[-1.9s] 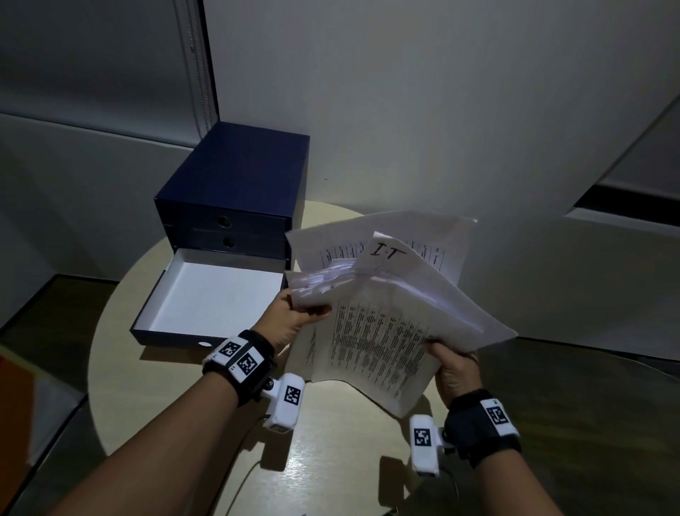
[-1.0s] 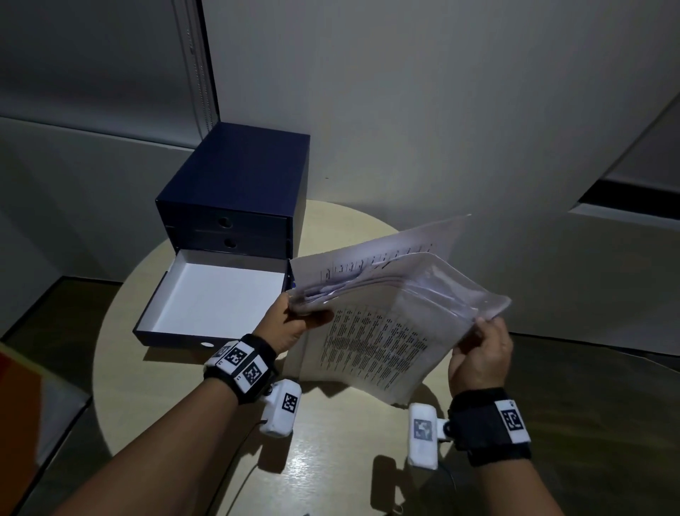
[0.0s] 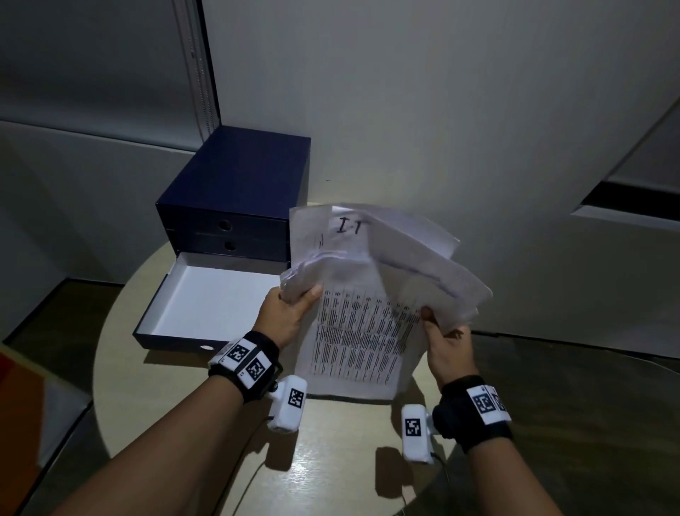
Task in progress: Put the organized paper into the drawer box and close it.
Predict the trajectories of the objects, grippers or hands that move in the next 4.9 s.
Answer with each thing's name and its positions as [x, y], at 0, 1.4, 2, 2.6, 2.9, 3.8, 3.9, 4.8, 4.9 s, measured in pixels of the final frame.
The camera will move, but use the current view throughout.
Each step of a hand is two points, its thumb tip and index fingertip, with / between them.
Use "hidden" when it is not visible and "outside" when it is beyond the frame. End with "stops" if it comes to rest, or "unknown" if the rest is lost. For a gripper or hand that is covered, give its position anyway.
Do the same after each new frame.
stack of printed white papers: [372, 301] [365, 319] [369, 310] [364, 303] [360, 312] [360, 334] [359, 331] [365, 323] [366, 318]
left hand: [322, 287]/[318, 289] [310, 322]/[307, 282] [322, 314]/[295, 276] [314, 265]/[316, 260] [307, 281]/[304, 257] [317, 329]/[300, 293] [314, 325]/[296, 287] [325, 324]/[315, 286] [325, 324]/[315, 284]
right hand: [424, 312]/[427, 300] [402, 336]/[410, 316] [403, 338]/[425, 311] [397, 332]/[413, 312] [391, 334]/[408, 317] [394, 352]/[403, 343] [396, 351]/[406, 337] [421, 300]/[445, 287] [429, 291]/[440, 288]

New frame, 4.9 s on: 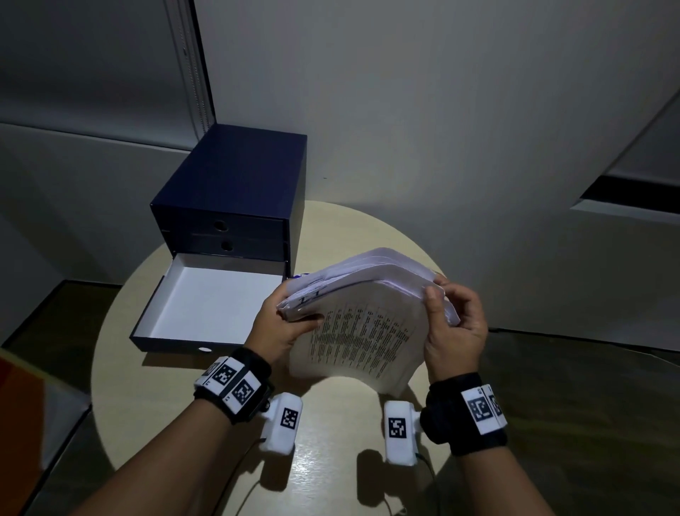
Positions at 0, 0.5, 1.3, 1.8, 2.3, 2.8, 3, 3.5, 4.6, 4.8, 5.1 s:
stack of printed white papers: [363, 319] [360, 322] [362, 322] [361, 320] [363, 324] [356, 325] [352, 325] [371, 352] [358, 375] stops
left hand: [323, 325]/[312, 284] [321, 321]/[313, 283] [313, 313]/[305, 286] [322, 310]/[314, 282] [314, 326]/[311, 301] [295, 333]/[309, 295] [311, 322]/[311, 295] [342, 310]/[347, 296] [291, 362]/[285, 345] [293, 350]/[290, 335] [288, 326]/[291, 335]
right hand: [427, 291]/[439, 288] [443, 305]/[447, 295] [415, 328]/[427, 305] [405, 333]/[423, 302] [398, 355]/[413, 331] [405, 362]/[418, 313] [392, 337]/[402, 315] [389, 308]/[370, 294] [425, 394]/[434, 373] [430, 372]/[445, 353] [444, 352]/[443, 354]

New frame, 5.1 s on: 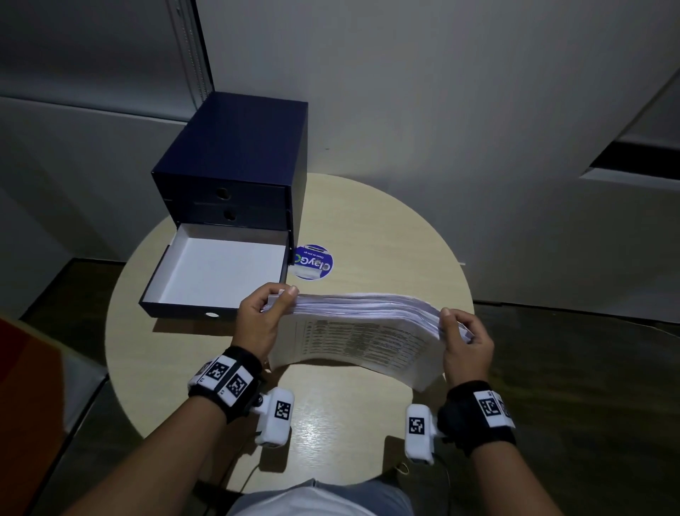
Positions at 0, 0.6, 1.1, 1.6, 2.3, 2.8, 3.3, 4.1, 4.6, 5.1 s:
stack of printed white papers: [361, 333] [365, 334] [363, 331] [355, 347] [347, 344] [347, 359] [339, 329] [352, 294] [343, 301] [343, 300]
left hand: [291, 288]/[295, 297] [281, 294]/[289, 289] [285, 338]/[290, 300] [273, 346]/[279, 332] [264, 348]/[267, 333] [262, 350]/[265, 340] [273, 286]/[294, 283] [302, 252]/[303, 243] [294, 249]/[291, 243] [281, 252]/[275, 230]
right hand: [446, 312]/[444, 315] [448, 318]/[445, 313] [432, 352]/[445, 319] [433, 364]/[430, 337] [428, 354]/[424, 342] [424, 368]/[420, 350] [383, 314]/[410, 262] [401, 289]/[407, 268] [400, 267]/[410, 255] [397, 275]/[419, 252]

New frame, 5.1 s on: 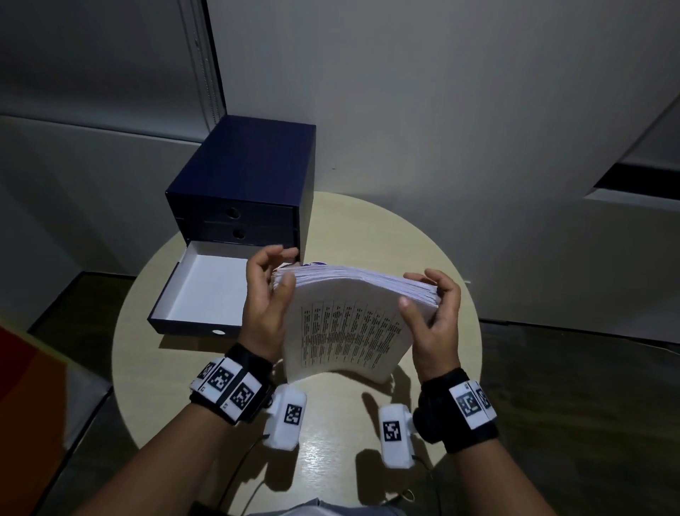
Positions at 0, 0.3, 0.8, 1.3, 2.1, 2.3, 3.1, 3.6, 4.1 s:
stack of printed white papers: [350, 321] [348, 321] [351, 323] [353, 317] [353, 319] [350, 327] [352, 340] [341, 358] [339, 359]
left hand: [290, 274]/[284, 252] [295, 305]/[293, 286] [302, 296]/[296, 268] [314, 294]/[304, 276] [312, 295]/[300, 270] [317, 293]/[313, 280] [268, 326]/[268, 314] [274, 346]/[266, 338] [256, 324]/[263, 323]
right hand: [403, 297]/[425, 275] [396, 317]/[407, 298] [402, 313]/[411, 292] [400, 312]/[416, 291] [419, 273]/[415, 282] [388, 273]/[402, 248] [430, 333]/[435, 313] [413, 365]/[419, 346] [428, 336]/[426, 334]

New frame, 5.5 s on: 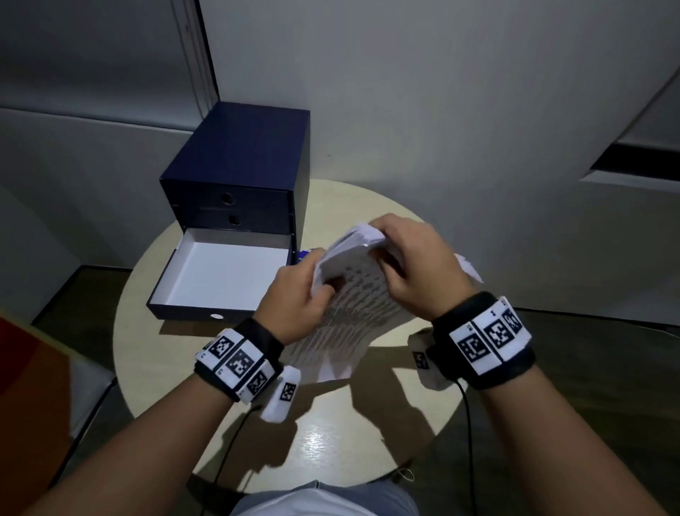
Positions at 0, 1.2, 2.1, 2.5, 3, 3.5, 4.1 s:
left hand: [334, 282]/[335, 259] [319, 304]/[310, 282] [314, 303]/[311, 286] [318, 285]/[307, 266] [315, 255]/[316, 256] [304, 243]/[316, 251] [309, 296]/[305, 270]
right hand: [377, 253]/[367, 235] [412, 298]/[451, 268] [402, 292]/[422, 240] [416, 277]/[421, 263] [417, 277]/[421, 270] [427, 257]/[421, 267] [411, 287]/[418, 274]

